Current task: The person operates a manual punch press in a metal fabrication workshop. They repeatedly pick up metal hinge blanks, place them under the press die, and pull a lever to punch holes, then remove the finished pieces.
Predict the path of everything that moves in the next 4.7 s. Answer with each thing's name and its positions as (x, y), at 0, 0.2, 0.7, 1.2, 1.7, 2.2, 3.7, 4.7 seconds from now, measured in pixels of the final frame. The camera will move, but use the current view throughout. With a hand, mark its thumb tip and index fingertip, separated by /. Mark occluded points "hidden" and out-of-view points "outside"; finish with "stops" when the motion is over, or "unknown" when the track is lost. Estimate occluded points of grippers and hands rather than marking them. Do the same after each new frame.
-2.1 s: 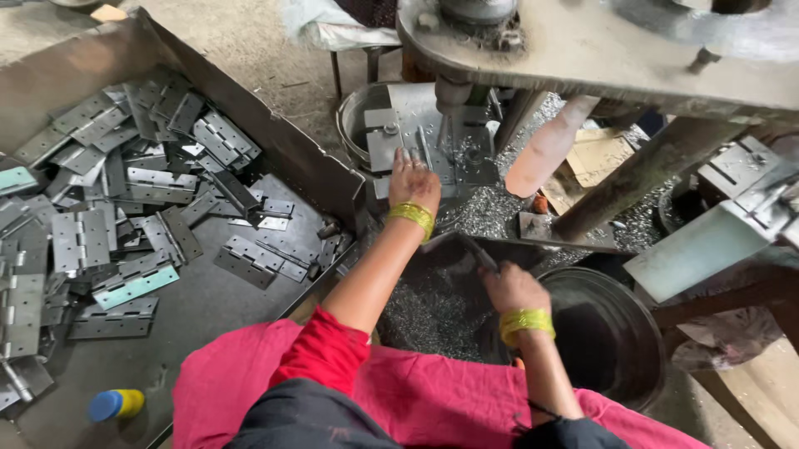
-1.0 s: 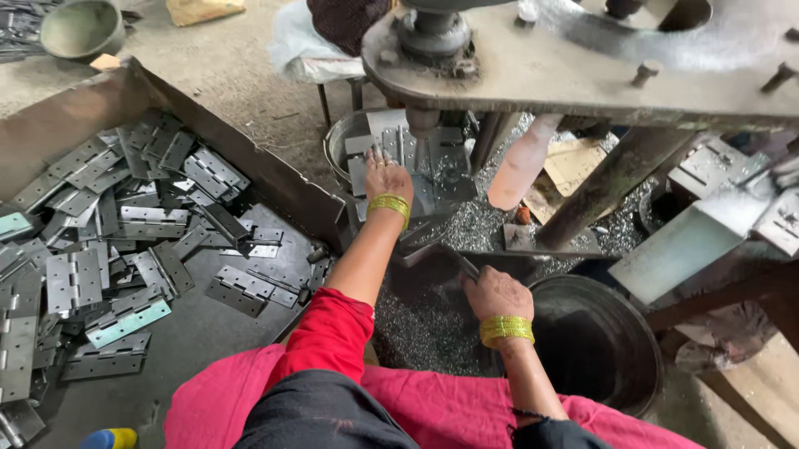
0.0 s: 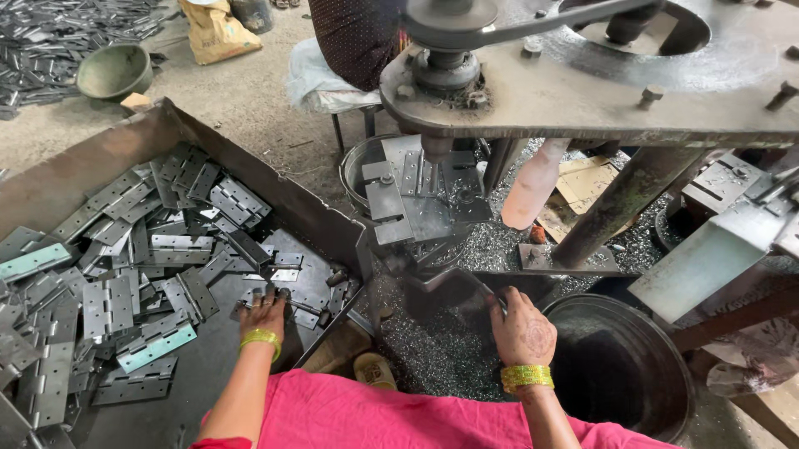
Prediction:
bent metal press lever: (469, 277) (477, 276) (484, 275) stops
steel butt hinge: (256, 303) (258, 306) (264, 322) (293, 334) stops
steel butt hinge: (303, 308) (303, 308) (325, 290) (326, 290) (322, 289) (329, 289) (337, 291) (317, 283)
left hand: (273, 319)/(280, 286) (278, 314)/(281, 284) (321, 312)/(292, 278) (322, 311)/(302, 283) (324, 310)/(299, 295) (329, 304)/(304, 286) (328, 303)/(322, 283) (305, 280)/(302, 266)
right hand: (494, 302)/(509, 291) (500, 301)/(514, 287) (508, 303)/(519, 291) (510, 303)/(520, 293) (512, 303)/(522, 293) stops

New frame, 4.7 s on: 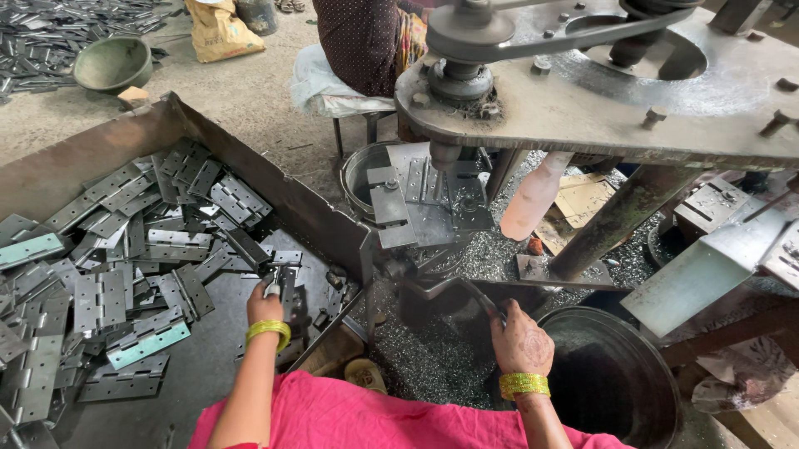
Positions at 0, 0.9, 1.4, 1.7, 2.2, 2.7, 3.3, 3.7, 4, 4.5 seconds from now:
bent metal press lever: (472, 287) (463, 284) (449, 287) (439, 284) (435, 280) (433, 274) (434, 290) (435, 292) (436, 281) (436, 278)
steel butt hinge: (424, 181) (424, 181) (424, 181) (424, 181) (424, 181) (372, 177) hidden hidden hidden hidden
steel butt hinge: (280, 287) (275, 299) (345, 288) (401, 240) (394, 223) (394, 201) (393, 221) (394, 220) (394, 218) (393, 211)
left hand: (277, 285)/(275, 270) (264, 301)/(261, 291) (329, 274)/(320, 268) (415, 253)/(411, 241) (409, 250)/(395, 230) (400, 221)/(394, 212) (395, 242)/(390, 234) (395, 247)/(391, 249) (398, 254)/(393, 253) (388, 240)/(385, 239)
right hand: (495, 317)/(510, 303) (483, 311)/(496, 301) (466, 309)/(480, 298) (453, 304)/(464, 301) (444, 300)/(462, 303) (447, 297)/(464, 294) (443, 314)/(461, 321) (442, 310)/(459, 321) (443, 296)/(465, 302) (448, 300)/(468, 310)

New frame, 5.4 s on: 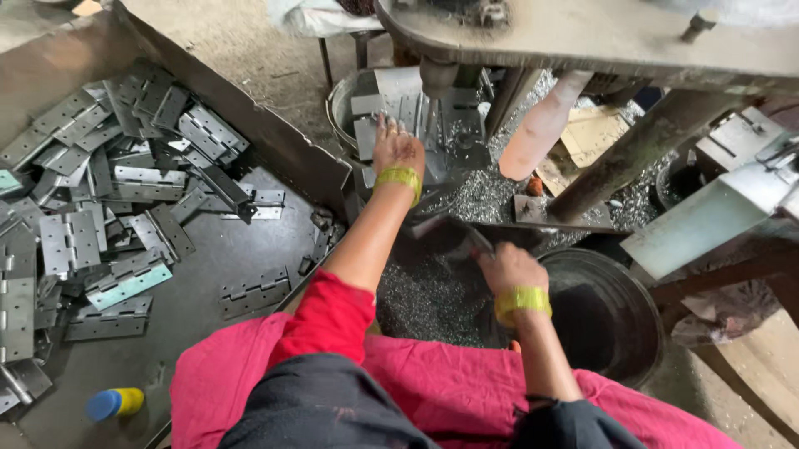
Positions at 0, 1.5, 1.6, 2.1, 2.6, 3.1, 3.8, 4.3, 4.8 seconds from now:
bent metal press lever: (463, 227) (454, 228) (451, 229) (449, 239) (451, 232) (452, 243) (451, 233) (448, 240) (452, 226)
steel butt hinge: (417, 122) (414, 159) (413, 175) (406, 148) (404, 142) (404, 143) (404, 128) (397, 123) (403, 127)
left hand: (414, 135)/(403, 119) (416, 177)/(408, 165) (410, 192)/(403, 171) (410, 166)/(398, 146) (411, 169)/(401, 153) (416, 173)/(403, 157) (402, 144)/(393, 128) (401, 161)/(391, 148) (276, 255)/(271, 215)
right hand: (475, 252)/(496, 259) (463, 244)/(474, 245) (461, 244)/(473, 243) (456, 270)/(473, 274) (463, 257)/(488, 264) (458, 266)/(476, 277) (461, 259)/(483, 267) (458, 269)/(477, 272) (465, 245)/(480, 243)

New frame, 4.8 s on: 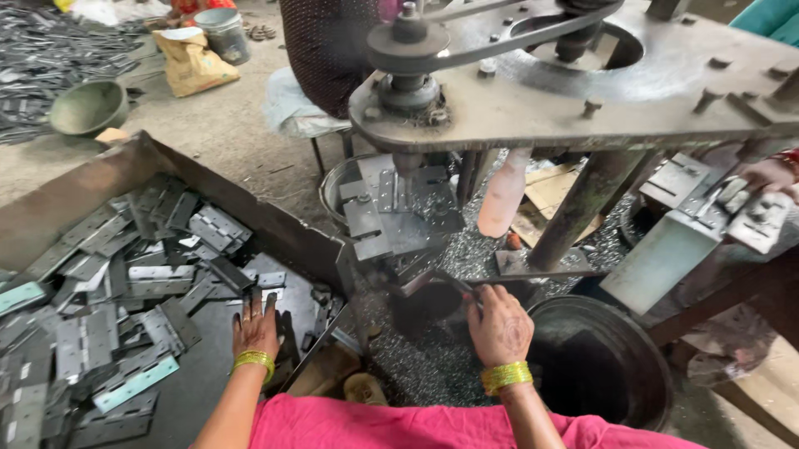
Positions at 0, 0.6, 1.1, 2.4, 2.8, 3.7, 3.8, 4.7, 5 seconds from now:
steel butt hinge: (266, 286) (245, 303) (234, 325) (257, 317) (254, 311) (246, 305) (244, 307) (257, 308) (258, 309)
left hand: (278, 333)/(272, 293) (286, 329)/(272, 300) (274, 338)/(235, 333) (254, 325)/(255, 328) (258, 328)/(243, 324) (246, 317)/(231, 314) (248, 316)/(235, 308) (263, 319)/(253, 308) (264, 318)/(253, 305)

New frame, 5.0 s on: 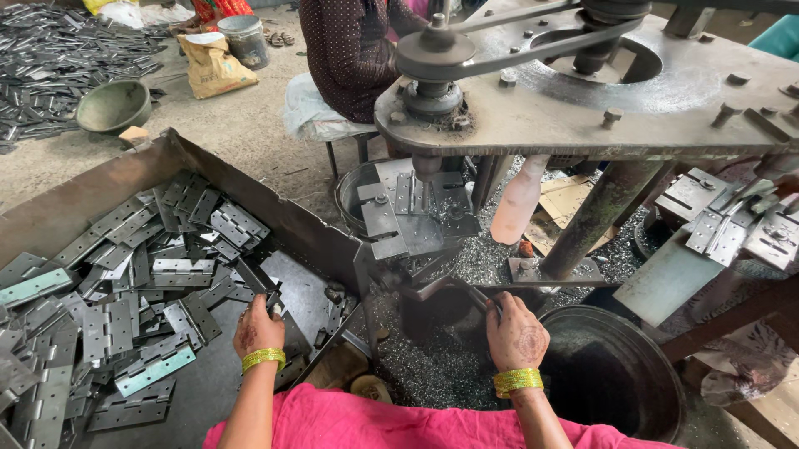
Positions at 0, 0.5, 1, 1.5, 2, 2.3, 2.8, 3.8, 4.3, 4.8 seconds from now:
steel butt hinge: (271, 303) (273, 302) (276, 301) (279, 299) (280, 299) (273, 297) (268, 298) (283, 297) (286, 299) (289, 300)
left hand: (276, 314)/(265, 301) (277, 314)/(266, 300) (280, 314)/(269, 298) (285, 312)/(273, 295) (286, 313)/(275, 296) (277, 308)/(265, 298) (275, 306)/(261, 298) (290, 305)/(276, 299) stops
right hand: (489, 302)/(496, 301) (492, 302)/(499, 300) (492, 303)/(499, 300) (494, 300)/(503, 298) (495, 301)/(503, 298) (494, 300)/(503, 298) (495, 299)/(502, 296) (501, 299)/(512, 295) (494, 301)/(503, 297) (491, 302)/(500, 298)

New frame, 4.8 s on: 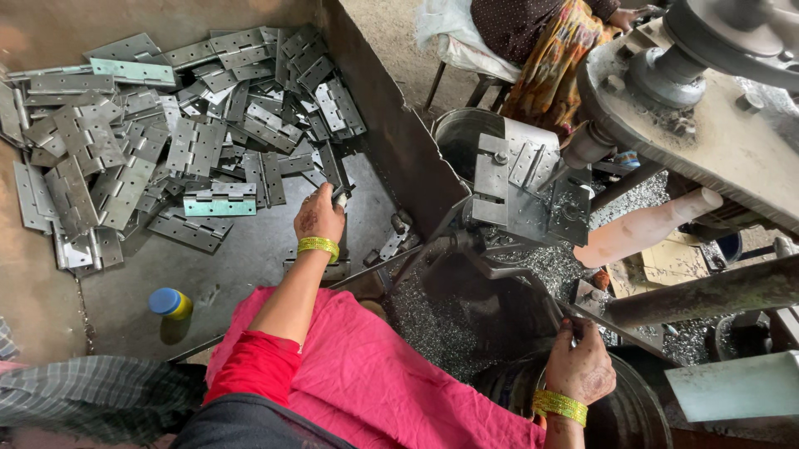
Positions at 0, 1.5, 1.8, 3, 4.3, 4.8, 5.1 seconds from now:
bent metal press lever: (537, 282) (521, 284) (516, 282) (501, 280) (488, 288) (487, 283) (485, 292)
steel butt hinge: (534, 168) (534, 168) (534, 168) (534, 168) (495, 152) (490, 144) hidden
steel butt hinge: (338, 195) (325, 212) (360, 240) (488, 207) (480, 190) (488, 178) (489, 169)
left hand: (339, 207)/(329, 192) (320, 216)/(317, 207) (345, 232)/(343, 231) (483, 233)/(482, 212) (474, 217)/(469, 199) (477, 188)/(474, 168) (485, 185)/(483, 165)
right hand: (565, 321)/(575, 322) (545, 316)/(554, 318) (541, 315)/(551, 316) (510, 316)/(524, 316) (491, 311)/(503, 323) (488, 310)/(504, 321) (480, 321)/(492, 336)

